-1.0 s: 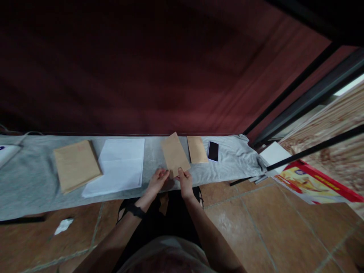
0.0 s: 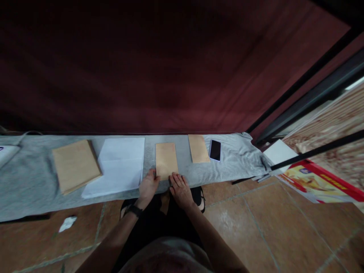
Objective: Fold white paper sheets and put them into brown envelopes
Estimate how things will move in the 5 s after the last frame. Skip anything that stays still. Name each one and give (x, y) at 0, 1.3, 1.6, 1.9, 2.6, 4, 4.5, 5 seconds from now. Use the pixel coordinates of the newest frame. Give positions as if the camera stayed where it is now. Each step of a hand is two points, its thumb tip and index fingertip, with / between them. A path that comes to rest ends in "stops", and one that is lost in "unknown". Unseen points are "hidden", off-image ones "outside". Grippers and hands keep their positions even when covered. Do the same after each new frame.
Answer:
left hand: (159, 176)/(156, 172) (176, 162)/(176, 154) (177, 154)/(175, 147) (177, 158)/(176, 150) (173, 188)/(174, 175) (164, 193)/(161, 179) stops

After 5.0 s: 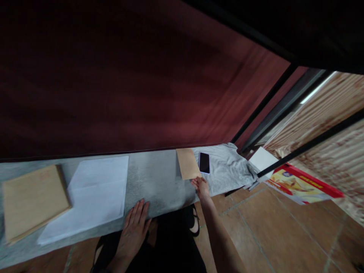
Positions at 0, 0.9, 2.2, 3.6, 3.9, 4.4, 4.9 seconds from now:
white paper sheet: (96, 193) (96, 193) (98, 191) (154, 184) (154, 184) (155, 183) (154, 180)
left hand: (150, 220)/(148, 204) (130, 219)/(127, 204) (107, 217)/(106, 221) (160, 210)/(160, 199) (160, 211)/(162, 197) (155, 211)/(160, 198) (155, 207)/(159, 196)

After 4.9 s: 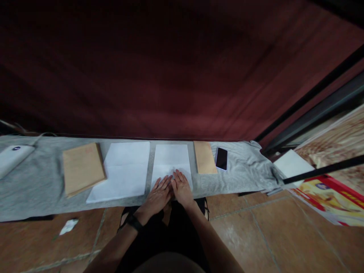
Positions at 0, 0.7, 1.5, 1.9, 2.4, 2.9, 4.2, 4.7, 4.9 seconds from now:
left hand: (171, 192)/(175, 182) (163, 189)/(161, 178) (170, 171)/(172, 160) (164, 169)/(160, 159) (170, 160)/(169, 151) (169, 154)/(167, 147) (166, 177)/(160, 168) (171, 197)/(174, 184) (168, 199)/(167, 186)
right hand: (173, 181)/(173, 173) (181, 184)/(182, 174) (172, 169)/(172, 162) (180, 168)/(184, 159) (175, 158)/(176, 151) (174, 152)/(175, 147) (182, 175)/(185, 166) (176, 191)/(175, 180) (179, 196)/(179, 185)

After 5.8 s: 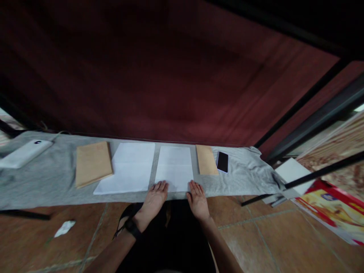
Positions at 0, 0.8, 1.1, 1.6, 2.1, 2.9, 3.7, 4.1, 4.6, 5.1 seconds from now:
white paper sheet: (175, 168) (175, 178) (176, 178) (177, 173) (177, 170) stops
left hand: (162, 193)/(168, 185) (156, 206)/(163, 198) (154, 197)/(158, 193) (159, 180)/(160, 182) (160, 173)/(159, 177) (162, 166)/(160, 168) (163, 166)/(160, 166) (163, 166)/(160, 165) (181, 172)/(181, 165) (172, 173)/(169, 164)
right hand: (189, 194)/(189, 183) (195, 200)/(188, 196) (193, 197)/(190, 195) (194, 185)/(192, 184) (193, 177)/(192, 179) (192, 171)/(196, 169) (182, 172)/(184, 164) (178, 175)/(180, 167) stops

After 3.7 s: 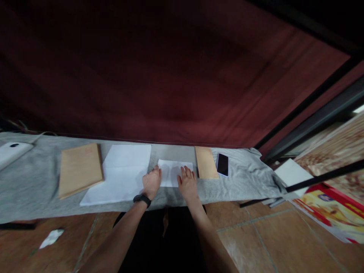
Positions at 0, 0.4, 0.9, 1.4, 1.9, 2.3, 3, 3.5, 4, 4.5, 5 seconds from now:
left hand: (160, 171)/(157, 170) (160, 171)/(157, 170) (179, 178)/(179, 169) (170, 179)/(167, 169) (167, 180)/(167, 170) (169, 178)/(166, 169) (180, 171)/(176, 163) (166, 174)/(161, 165) (167, 186)/(168, 175) (164, 188)/(160, 176) (163, 189)/(157, 178)
right hand: (180, 177)/(183, 169) (176, 181)/(178, 172) (179, 182)/(178, 172) (178, 180)/(179, 171) (170, 172)/(172, 165) (180, 173)/(183, 165) (183, 174)/(187, 166) (182, 175)/(187, 166) (176, 179)/(178, 169) (181, 187)/(184, 177) (191, 181)/(192, 177)

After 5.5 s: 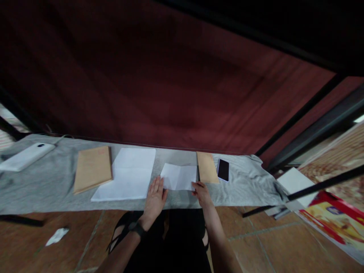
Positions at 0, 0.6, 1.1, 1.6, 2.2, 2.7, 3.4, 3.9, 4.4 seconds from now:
white paper sheet: (179, 177) (178, 183) (174, 184) (174, 183) (175, 184) (179, 178) (177, 181) stops
left hand: (166, 190)/(163, 179) (166, 201)/(176, 194) (157, 197)/(169, 192) (173, 205)/(174, 190) (162, 205)/(167, 191) (167, 187)/(170, 186) (167, 192)/(167, 191) (165, 191)/(165, 192) (161, 195)/(155, 188)
right hand: (193, 182)/(194, 185) (178, 201)/(178, 201) (184, 196)/(180, 191) (179, 197)/(178, 187) (189, 197)/(188, 188) (203, 188)/(201, 183) (171, 192)/(170, 182) (183, 190)/(186, 181) (185, 190)/(188, 181)

